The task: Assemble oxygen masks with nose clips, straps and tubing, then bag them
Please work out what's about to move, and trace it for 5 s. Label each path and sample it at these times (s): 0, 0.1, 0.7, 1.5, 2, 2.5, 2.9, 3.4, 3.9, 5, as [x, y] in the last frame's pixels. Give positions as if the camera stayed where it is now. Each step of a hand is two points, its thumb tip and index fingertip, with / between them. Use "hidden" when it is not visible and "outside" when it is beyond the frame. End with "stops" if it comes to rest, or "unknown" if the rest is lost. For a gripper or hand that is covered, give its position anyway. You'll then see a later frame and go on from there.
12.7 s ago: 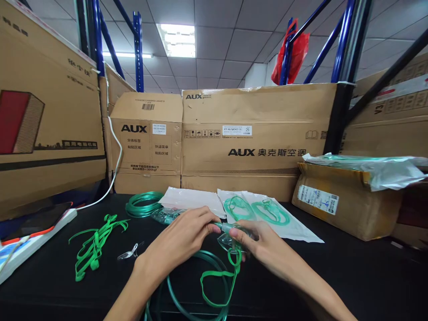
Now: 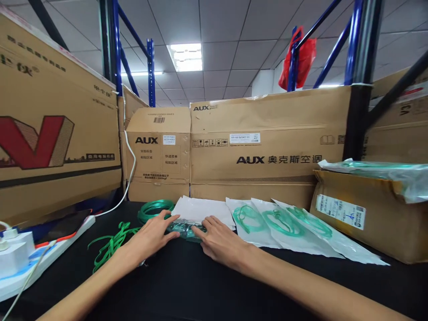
clear green oxygen mask: [195, 234] [202, 243] [215, 278] [235, 279] [244, 283] [242, 281] [233, 269] [229, 277] [225, 270] [230, 273]
metal nose clip: hidden hidden hidden [204, 278] [212, 269] [219, 260] [225, 253] [229, 267] [227, 266] [223, 261]
left hand: [178, 232]/[180, 216] [180, 230]/[180, 213] [165, 247]/[163, 253] [198, 265]/[202, 277] [222, 271]/[229, 285] [227, 274]/[223, 270] [224, 255]/[221, 268] [226, 265]/[222, 277] [224, 271]/[224, 279] [216, 261]/[219, 263]
right hand: [205, 242]/[195, 231] [210, 250]/[202, 241] [227, 300]/[210, 268] [239, 284]/[226, 264] [243, 281]/[233, 267] [238, 275]/[228, 264] [226, 278]/[225, 248] [236, 251]/[237, 267] [230, 260]/[235, 270] [221, 266]/[221, 261]

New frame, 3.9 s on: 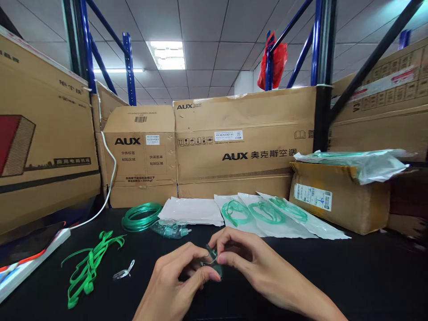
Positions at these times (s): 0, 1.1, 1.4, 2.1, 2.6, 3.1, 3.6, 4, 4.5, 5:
clear green oxygen mask: [213, 263] [217, 265] [214, 265] [212, 266] [210, 279] [212, 282] [210, 279] [205, 276] [206, 271] [206, 289]
metal nose clip: [212, 259] [207, 254] [207, 253] [209, 259] [210, 281] [212, 292] [211, 289] [207, 285] [207, 280] [206, 305]
left hand: [212, 264]/[212, 272] [203, 256]/[207, 257] [204, 254]/[207, 250] [205, 261]/[206, 261] [215, 289]/[207, 284] [213, 292]/[213, 295] [205, 280]/[209, 290] [209, 277]/[204, 289] [209, 280]/[205, 282] [206, 307]/[204, 304]
right hand: [217, 253]/[221, 262] [207, 260]/[208, 255] [203, 257]/[209, 258] [206, 268]/[210, 270] [217, 305]/[215, 281] [214, 301]/[216, 299] [205, 288]/[211, 295] [202, 278]/[207, 291] [205, 286]/[213, 285] [204, 300]/[214, 317]

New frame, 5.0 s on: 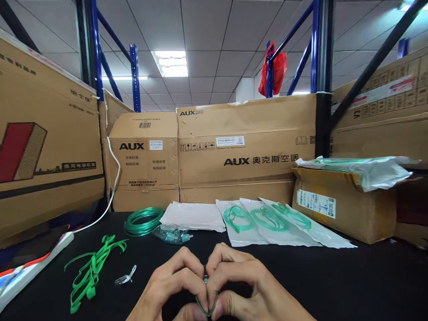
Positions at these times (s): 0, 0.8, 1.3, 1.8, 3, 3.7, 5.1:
clear green oxygen mask: [207, 296] [203, 289] [202, 272] [203, 277] [205, 286] [204, 294] hidden
metal nose clip: [208, 312] [204, 302] [203, 286] [206, 294] [206, 307] [207, 315] hidden
green elastic strap: [91, 269] [91, 269] [91, 269] [91, 269] [91, 269] [91, 269] [99, 261]
left hand: [208, 314]/[206, 312] [208, 297]/[202, 302] [204, 287]/[203, 278] [192, 275]/[205, 291] [213, 311]/[206, 309] [206, 301]/[204, 312] [113, 251]/[105, 251]
right hand: [205, 307]/outside [200, 289]/[202, 309] [213, 280]/[204, 251] [205, 289]/[196, 257] [208, 296]/[210, 290] [203, 301]/[211, 319] unknown

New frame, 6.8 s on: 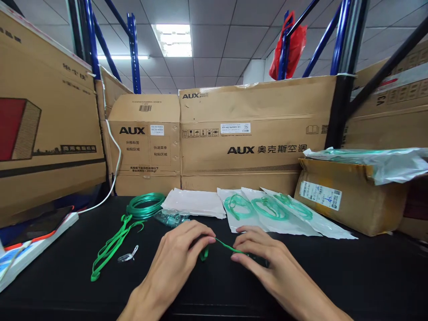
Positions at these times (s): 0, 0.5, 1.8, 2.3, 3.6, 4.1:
clear green oxygen mask: [254, 259] hidden [242, 250] [241, 254] stops
metal nose clip: hidden hidden [242, 238] [241, 242] [235, 245] [234, 244]
green elastic strap: [217, 243] [196, 233] [194, 235] [194, 237] [200, 246] [200, 247]
left hand: [212, 238]/[216, 241] [222, 257]/[233, 247] [225, 255]/[229, 265] [230, 262]/[236, 274] [237, 279]/[239, 266] [232, 274]/[237, 269]
right hand: [230, 254]/[230, 261] [231, 258]/[226, 261] [241, 247]/[242, 238] [239, 253]/[240, 242] [240, 263]/[235, 272] [241, 261]/[238, 270]

